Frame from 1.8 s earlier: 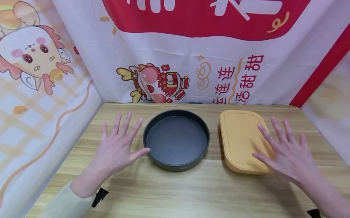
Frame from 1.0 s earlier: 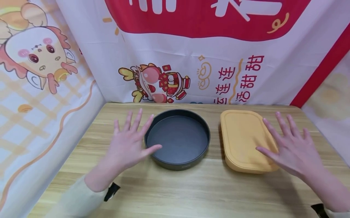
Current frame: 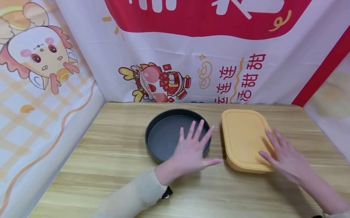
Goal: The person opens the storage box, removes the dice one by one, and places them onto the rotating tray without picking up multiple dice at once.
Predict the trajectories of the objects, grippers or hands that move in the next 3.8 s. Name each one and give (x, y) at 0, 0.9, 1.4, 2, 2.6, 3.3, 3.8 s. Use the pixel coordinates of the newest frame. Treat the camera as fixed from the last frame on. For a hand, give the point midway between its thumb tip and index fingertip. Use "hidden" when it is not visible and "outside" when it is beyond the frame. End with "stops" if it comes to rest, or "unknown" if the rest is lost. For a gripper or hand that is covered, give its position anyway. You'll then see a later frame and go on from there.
yellow plastic box lid: (248, 138) (250, 138) (250, 139) (248, 139) (248, 138) (250, 135) (254, 133)
left hand: (215, 143) (234, 149) (232, 149) unknown
right hand: (260, 141) (269, 146) (269, 145) (269, 143) (270, 142) (271, 139) (276, 136)

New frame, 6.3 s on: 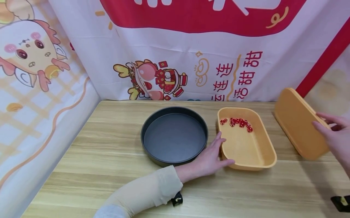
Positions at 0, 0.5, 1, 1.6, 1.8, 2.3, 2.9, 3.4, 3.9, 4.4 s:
yellow plastic box lid: (302, 124) (290, 121) (292, 129) (291, 132) stops
right hand: (311, 116) (291, 129) (281, 139) (274, 142) (276, 139) (275, 130) (262, 116) (250, 120) (240, 126) (229, 127)

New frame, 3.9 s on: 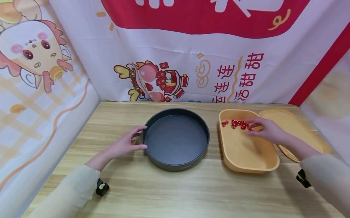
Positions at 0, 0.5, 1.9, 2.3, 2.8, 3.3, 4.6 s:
red die with white dots: (234, 126) (234, 126) (233, 123) (214, 120) (182, 123) (169, 135) (168, 139)
right hand: (241, 128) (230, 129) (227, 124) (210, 120) (179, 123) (166, 134) (200, 125)

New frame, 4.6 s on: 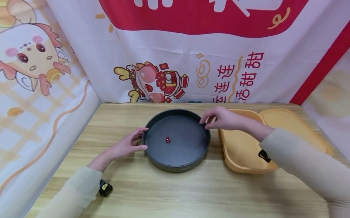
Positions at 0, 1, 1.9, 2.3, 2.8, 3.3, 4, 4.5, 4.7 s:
red die with white dots: (252, 131) (252, 131) (252, 131) (253, 132) (253, 134) (259, 128) (254, 124) (224, 116) (210, 117)
right hand: (201, 126) (256, 127) (247, 132) (248, 134) (249, 134) (255, 128) (250, 124) (220, 116) (208, 117)

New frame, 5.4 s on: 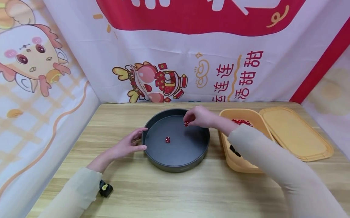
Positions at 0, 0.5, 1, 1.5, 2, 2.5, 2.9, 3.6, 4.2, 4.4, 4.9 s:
red die with white dots: (186, 124) (184, 135) stops
red die with white dots: (244, 126) (244, 126) (244, 126) (244, 126) (244, 126) (244, 126) (244, 126) (244, 126) (242, 129) (242, 130) (239, 133)
right hand: (183, 123) (181, 134) (185, 125) (214, 120) (238, 125) (244, 127) (240, 125) (240, 127) (239, 127) (239, 130) (236, 133)

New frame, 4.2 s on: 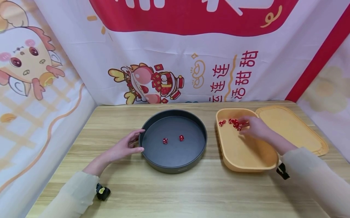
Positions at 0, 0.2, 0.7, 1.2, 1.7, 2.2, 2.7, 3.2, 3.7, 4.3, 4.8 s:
red die with white dots: (239, 128) (239, 129) (236, 133) (235, 132) (229, 123) (208, 124) (188, 135) (181, 148) stops
right hand: (235, 127) (236, 130) (233, 133) (231, 134) (225, 124) (205, 126) (185, 136) (181, 144) (190, 138) (216, 131) (235, 128)

